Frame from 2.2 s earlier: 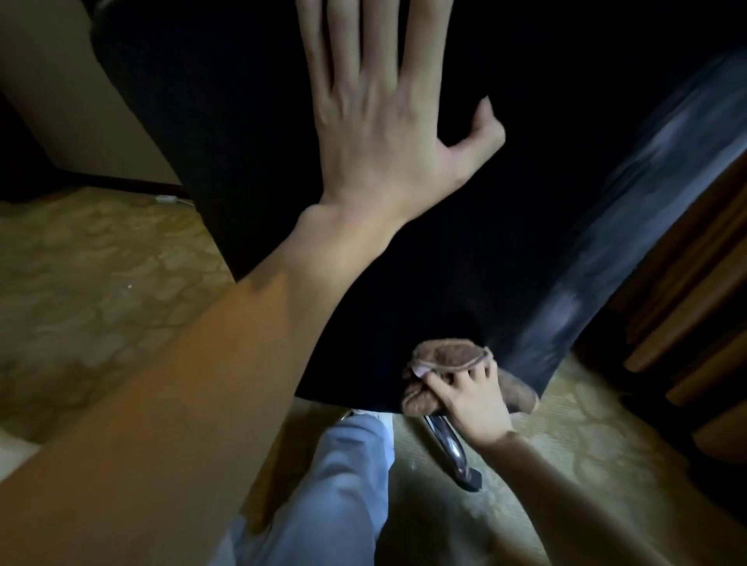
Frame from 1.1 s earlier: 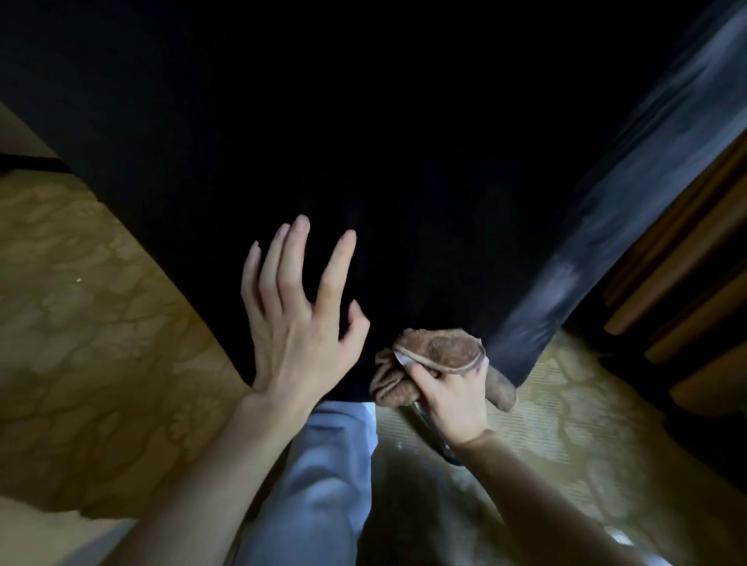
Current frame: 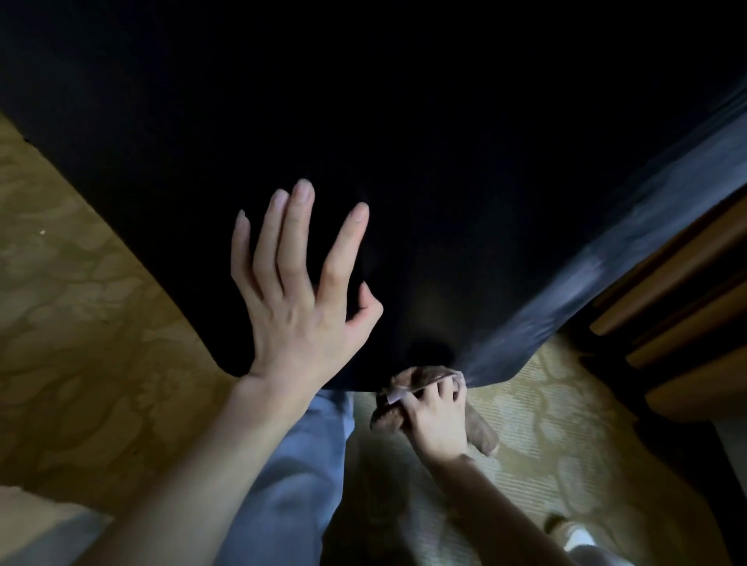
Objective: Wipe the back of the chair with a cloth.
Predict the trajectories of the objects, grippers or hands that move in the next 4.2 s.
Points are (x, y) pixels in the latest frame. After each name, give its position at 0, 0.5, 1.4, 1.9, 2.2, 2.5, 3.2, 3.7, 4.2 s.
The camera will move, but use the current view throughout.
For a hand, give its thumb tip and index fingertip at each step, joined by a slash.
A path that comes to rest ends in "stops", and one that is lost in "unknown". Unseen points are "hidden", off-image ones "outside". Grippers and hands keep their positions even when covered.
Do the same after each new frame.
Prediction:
brown cloth: (426, 399) (443, 409) (445, 419) (557, 328) hidden hidden hidden (522, 225) hidden
black swivel chair: (385, 163) (410, 133) (385, 151) (335, 142) hidden (312, 222) (316, 248) (321, 188) (301, 231)
left hand: (352, 271)/(344, 204) (362, 282)/(355, 198) (310, 264)/(304, 186) (321, 273)/(260, 176) unknown
right hand: (406, 439)/(394, 403) (426, 429)/(419, 396) (412, 436)/(406, 429) (544, 344)/(530, 314) unknown

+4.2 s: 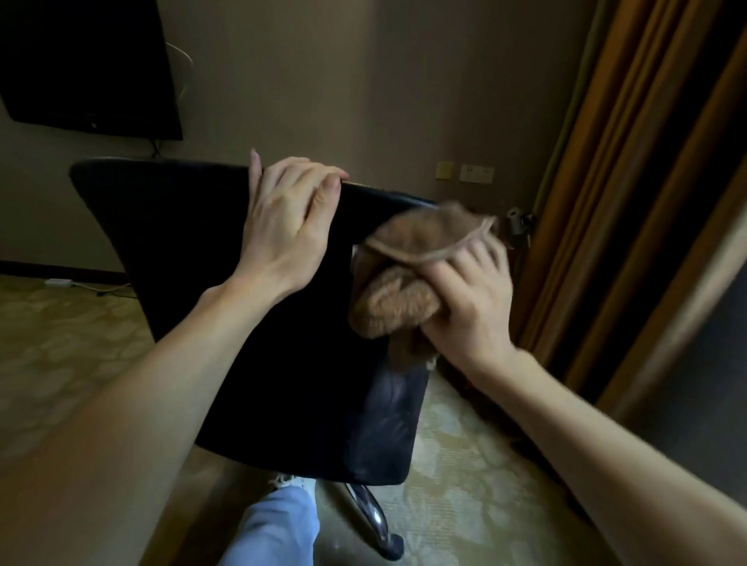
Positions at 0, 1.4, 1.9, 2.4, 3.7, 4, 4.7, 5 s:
brown cloth: (414, 271) (396, 306) (402, 411) (374, 354) (366, 431) (388, 348) (373, 430) (440, 382)
black swivel chair: (298, 327) (294, 317) (311, 316) (301, 309) (319, 302) (319, 282) (348, 286) (345, 287)
left hand: (325, 178)/(341, 179) (318, 214)/(283, 169) (337, 221)/(303, 171) (335, 221)/(301, 171) (346, 234)/(307, 173) (327, 336)/(305, 285) (342, 337)/(327, 291) (344, 338)/(329, 290)
right hand: (424, 277)/(415, 249) (409, 323)/(401, 292) (408, 408)/(398, 400) (401, 404)/(386, 370) (368, 452)/(361, 445) (399, 365)/(386, 347) (382, 443)/(367, 430) (439, 389)/(436, 379)

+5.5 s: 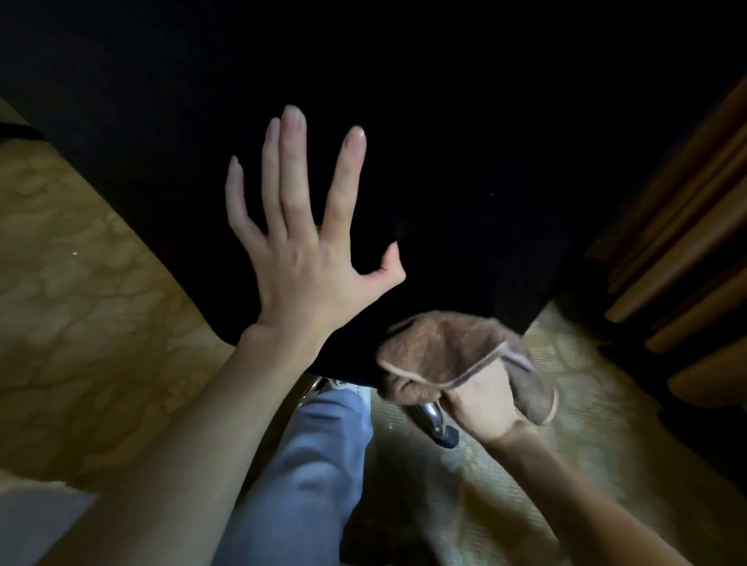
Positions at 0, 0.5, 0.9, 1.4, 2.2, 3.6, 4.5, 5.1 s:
brown cloth: (453, 356) (474, 371) (426, 398) (453, 388) (450, 413) (450, 351) (287, 182) hidden
black swivel chair: (385, 152) (390, 161) (391, 148) (374, 148) (364, 156) (300, 139) (365, 193) (179, 169)
left hand: (387, 229)/(339, 133) (382, 234)/(327, 135) (371, 232)/(319, 136) (361, 233)/(306, 135) (352, 227)/(286, 127) (227, 248)/(229, 156) unknown
right hand: (438, 366)/(435, 348) (474, 382)/(474, 368) (421, 425)/(419, 418) (470, 394)/(465, 392) (459, 451)/(433, 425) (489, 394)/(468, 335) (242, 252)/(267, 111) unknown

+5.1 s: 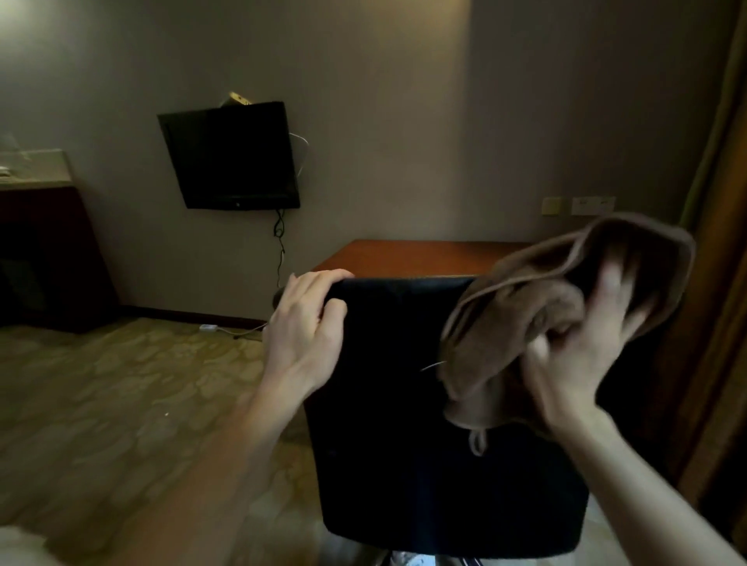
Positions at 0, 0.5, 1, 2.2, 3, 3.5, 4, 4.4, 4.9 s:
brown cloth: (549, 321) (373, 308) (557, 325) hidden hidden (420, 435) (516, 425) (394, 402) (447, 485)
black swivel chair: (432, 414) (481, 386) (446, 392) (425, 403) (427, 407) (428, 409) (413, 420) (422, 414) (391, 425)
left hand: (333, 300)/(354, 280) (310, 273)/(340, 278) (359, 299)/(340, 281) (482, 301)/(479, 291) unknown
right hand: (527, 307)/(602, 249) (342, 303)/(351, 252) (549, 315)/(557, 259) unknown

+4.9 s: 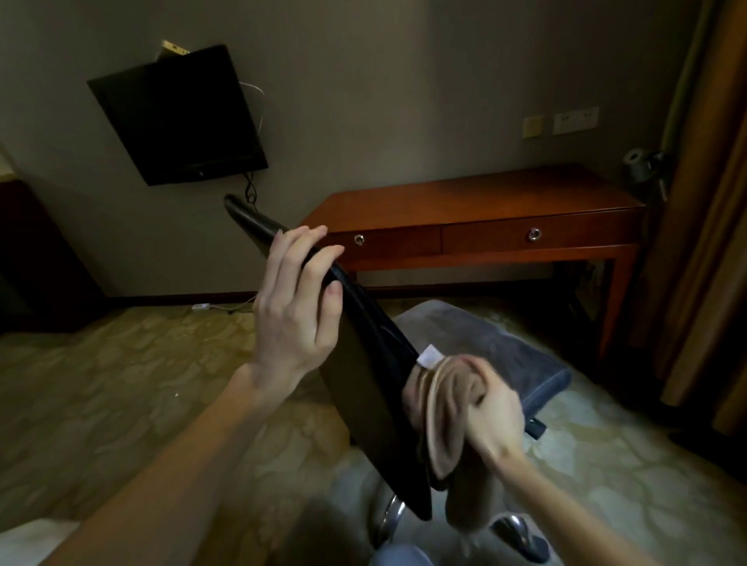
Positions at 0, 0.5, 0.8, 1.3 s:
brown cloth: (446, 420) (419, 292) (418, 355) (458, 383)
black swivel chair: (379, 373) (388, 378) (378, 375) (401, 376)
left hand: (330, 272)/(332, 245) (357, 247)/(344, 256) stops
right hand: (451, 379)/(456, 361) (432, 291)/(428, 264) (417, 371)/(426, 336) (458, 387)/(463, 362)

